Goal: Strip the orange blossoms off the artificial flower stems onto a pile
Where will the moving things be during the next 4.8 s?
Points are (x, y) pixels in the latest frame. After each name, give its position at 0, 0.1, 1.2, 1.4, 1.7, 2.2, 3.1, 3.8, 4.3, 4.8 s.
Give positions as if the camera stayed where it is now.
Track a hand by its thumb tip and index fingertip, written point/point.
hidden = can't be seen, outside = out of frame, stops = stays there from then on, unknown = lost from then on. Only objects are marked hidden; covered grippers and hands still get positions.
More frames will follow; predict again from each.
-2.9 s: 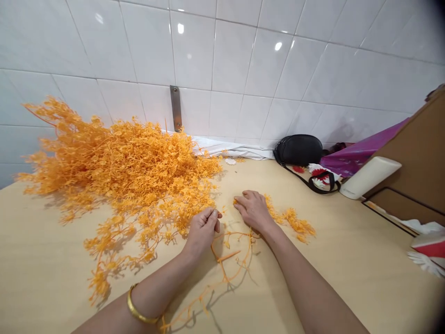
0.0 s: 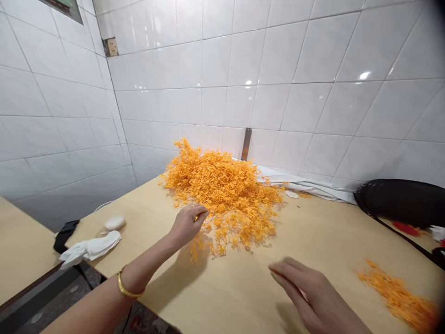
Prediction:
orange flower stem with blossoms: hidden (245, 234) (301, 206) (315, 199) (335, 198) (373, 209) (285, 270) (300, 285) (305, 287) (290, 283)
single loose orange blossom: hidden hidden (272, 238) (272, 238) (270, 238) hidden hidden hidden outside outside
left hand: (208, 213)/(211, 219) (209, 212)/(211, 217) (205, 207)/(204, 206) (231, 205)/(229, 200) (272, 246)/(268, 227) (253, 218)/(253, 220) (253, 229)/(254, 232) (290, 225)/(292, 230) (318, 249)/(304, 237) (284, 250)/(282, 249)
right hand: (280, 280)/(270, 290) (259, 253)/(249, 263) (323, 196)/(308, 202) (324, 194)/(307, 201) (354, 193)/(332, 200) (420, 199)/(377, 205) (323, 292)/(292, 270) (347, 333)/(323, 313) (348, 325)/(331, 300) (330, 306)/(320, 279)

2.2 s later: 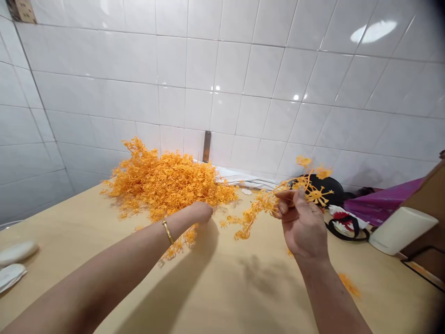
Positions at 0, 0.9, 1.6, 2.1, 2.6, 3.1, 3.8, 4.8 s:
orange flower stem with blossoms: (278, 199) (228, 262) (241, 272) (244, 272) (234, 272) (226, 269) (214, 257) (222, 259)
left hand: (208, 217)/(208, 219) (208, 229)/(210, 231) (238, 220)/(240, 224) (258, 237)/(249, 228) (233, 244)/(233, 242) (225, 231)/(223, 231) (224, 226)/(221, 223) (224, 232)/(222, 228)
right hand: (302, 189)/(282, 196) (257, 273)/(236, 260) (273, 301)/(258, 290) (273, 294)/(263, 277) (262, 283)/(257, 262) (305, 261)/(312, 248) (234, 227)/(243, 211) (239, 227)/(238, 218)

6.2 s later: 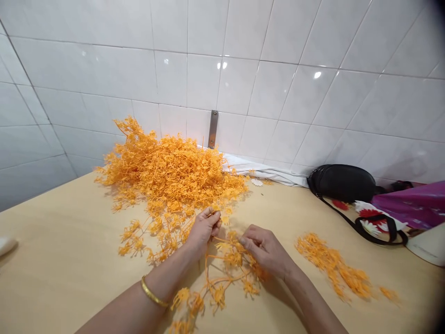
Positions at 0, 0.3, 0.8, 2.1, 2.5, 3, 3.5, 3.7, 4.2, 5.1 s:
orange flower stem with blossoms: (221, 276) (230, 274) (232, 280) (230, 283) (231, 279) (231, 279) (231, 277) (231, 279) (231, 278) (227, 278)
left hand: (223, 213)/(215, 218) (237, 229)/(226, 234) (245, 238)/(237, 243) (242, 236)/(235, 243) (238, 232)/(231, 239) (237, 231)/(231, 239) (236, 228)/(230, 236) (237, 230)/(231, 237) (233, 224)/(228, 233) (235, 225)/(229, 233)
right hand: (241, 236)/(247, 253) (273, 211)/(262, 219) (254, 227)/(256, 231) (256, 223)/(257, 227) (281, 212)/(283, 213) (286, 211)/(289, 223) (257, 221)/(256, 225) (256, 216)/(261, 228) (263, 216)/(259, 215) (241, 222)/(242, 227)

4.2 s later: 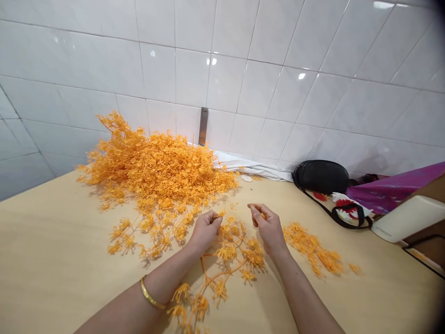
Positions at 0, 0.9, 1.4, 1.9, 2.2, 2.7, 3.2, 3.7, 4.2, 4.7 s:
orange flower stem with blossoms: (222, 265) (219, 265) (219, 267) (219, 268) (219, 264) (219, 258) (217, 261) (212, 267) (205, 262) (219, 251)
left hand: (224, 216)/(219, 225) (226, 217)/(221, 225) (228, 224)/(223, 230) (234, 230)/(229, 231) (229, 224)/(225, 230) (221, 214)/(219, 214) (232, 220)/(225, 229) (224, 215)/(223, 219) (214, 205)/(215, 210) (230, 220)/(224, 218)
right hand: (252, 207)/(248, 207) (231, 214)/(233, 219) (269, 203)/(269, 210) (232, 219)/(229, 224) (257, 204)/(255, 213) (242, 211)/(239, 209) (239, 207)/(243, 219) (265, 185)/(265, 194) (219, 221)/(214, 215) (237, 215)/(237, 210)

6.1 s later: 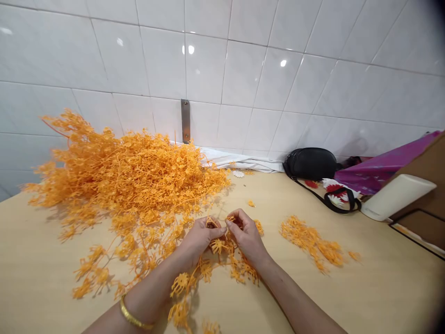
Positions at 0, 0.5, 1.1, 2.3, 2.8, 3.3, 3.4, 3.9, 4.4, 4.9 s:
left hand: (230, 228)/(222, 229) (233, 232)/(230, 239) (227, 225)/(224, 227) (225, 230)/(217, 226) (229, 229)/(224, 227) (231, 229)/(227, 226) (236, 232)/(231, 230) (236, 233)/(230, 236) (231, 238)/(228, 239) (227, 228)/(220, 229)
right hand: (228, 220)/(228, 223) (253, 205)/(252, 210) (255, 209)/(252, 204) (218, 249)/(212, 255) (251, 200)/(247, 191) (231, 219)/(232, 227) (230, 218)/(232, 227) (232, 217)/(233, 226) (235, 196)/(227, 191) (240, 204)/(240, 207)

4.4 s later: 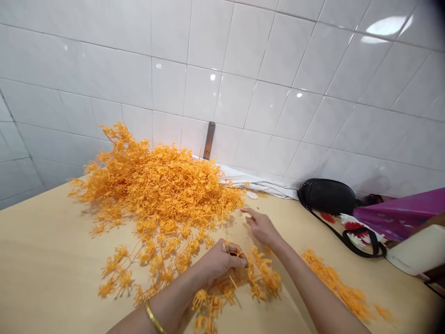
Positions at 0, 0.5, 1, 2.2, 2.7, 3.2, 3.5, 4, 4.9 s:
orange flower stem with blossoms: (229, 283) (233, 282) (247, 292) (240, 290) (243, 284) (241, 288) (237, 286) (239, 297) (243, 285)
left hand: (250, 263)/(246, 263) (247, 252)/(239, 251) (253, 253)/(243, 252) (249, 256)/(249, 256) (246, 251)/(245, 246) (254, 253)/(246, 257) (254, 252)/(237, 258) (259, 275)/(239, 277) (258, 271)/(255, 270)
right hand: (252, 218)/(244, 212) (257, 227)/(255, 231) (274, 233)/(271, 228) (267, 238)/(262, 232) (265, 229)/(263, 227) (254, 235)/(263, 249) (258, 227)/(263, 243) (266, 234)/(259, 229) (255, 239)/(252, 238)

